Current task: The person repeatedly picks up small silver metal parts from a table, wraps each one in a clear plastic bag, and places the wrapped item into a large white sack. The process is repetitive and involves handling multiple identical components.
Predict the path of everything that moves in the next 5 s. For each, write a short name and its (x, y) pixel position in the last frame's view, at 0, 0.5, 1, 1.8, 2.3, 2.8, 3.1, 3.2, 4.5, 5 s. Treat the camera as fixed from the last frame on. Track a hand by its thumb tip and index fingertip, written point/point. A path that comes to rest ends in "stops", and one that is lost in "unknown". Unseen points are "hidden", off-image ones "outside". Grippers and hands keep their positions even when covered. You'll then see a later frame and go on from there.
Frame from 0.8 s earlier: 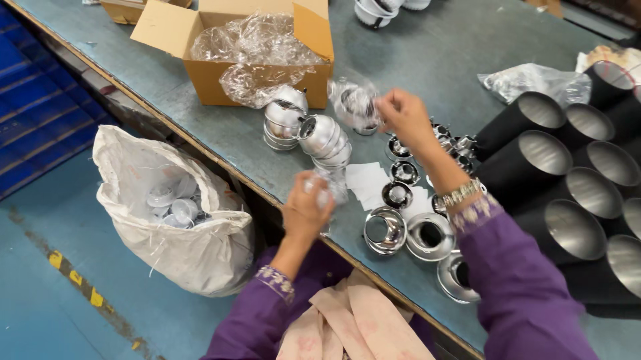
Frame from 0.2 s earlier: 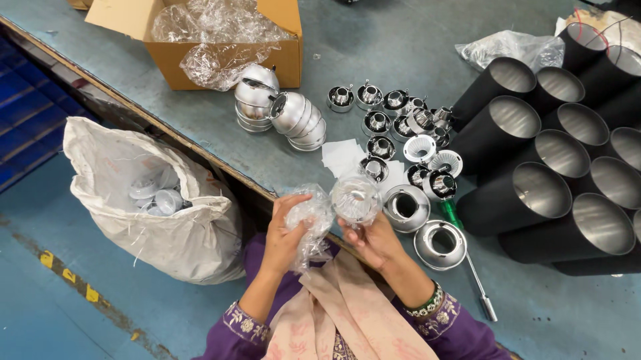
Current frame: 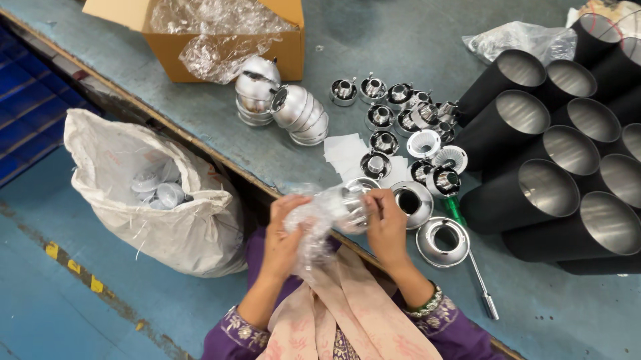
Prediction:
small silver reflector cup: (350, 210) (329, 224) (343, 226) (356, 232) (345, 232) (337, 225) (347, 224) (346, 221) (355, 208) (381, 205)
clear plastic wrapper: (348, 208) (329, 223) (342, 224) (355, 230) (347, 231) (354, 227) (362, 223) (361, 223) (351, 210) (379, 208)
crumpled bunch of clear plastic: (311, 226) (317, 254) (319, 236) (332, 242) (327, 243) (320, 242) (319, 235) (317, 231) (322, 217) (299, 215)
left hand: (312, 224)/(311, 202) (324, 243)/(322, 216) (342, 261)/(326, 235) (358, 267)/(340, 239) (357, 256)/(343, 235) (350, 253)/(332, 241) (350, 253)/(331, 240) (347, 249)/(328, 237) (343, 239)/(331, 228) (322, 228)/(306, 219)
right hand: (366, 202)/(364, 199) (350, 222)/(350, 218) (356, 237)/(361, 220) (366, 226)/(366, 228) (361, 225)/(359, 230) (384, 219)/(380, 224) (404, 218)/(396, 211) (404, 223)/(400, 214) (348, 230)/(354, 199) (398, 215)/(399, 193)

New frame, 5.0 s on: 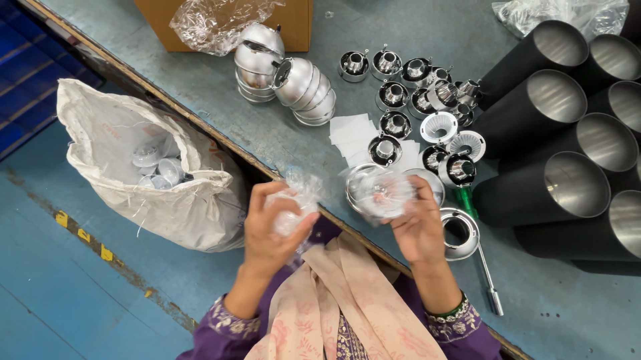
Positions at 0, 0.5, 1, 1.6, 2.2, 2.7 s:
small silver reflector cup: (385, 195) (366, 221) (430, 205) (349, 83) (324, 58) (324, 58)
clear plastic wrapper: (383, 196) (361, 221) (298, 196) (261, 167) (120, 88) outside
crumpled bunch of clear plastic: (294, 205) (321, 227) (257, 215) (224, 191) (70, 118) outside
left hand: (320, 219)/(302, 209) (337, 228)/(337, 209) (257, 207)/(253, 206) (221, 187)/(217, 185) (53, 125)/(53, 123) outside
right hand: (403, 205)/(405, 180) (386, 234)/(389, 204) (446, 211)/(448, 191) (347, 107)/(344, 92) (264, 178)/(260, 138) (267, 173)/(258, 138)

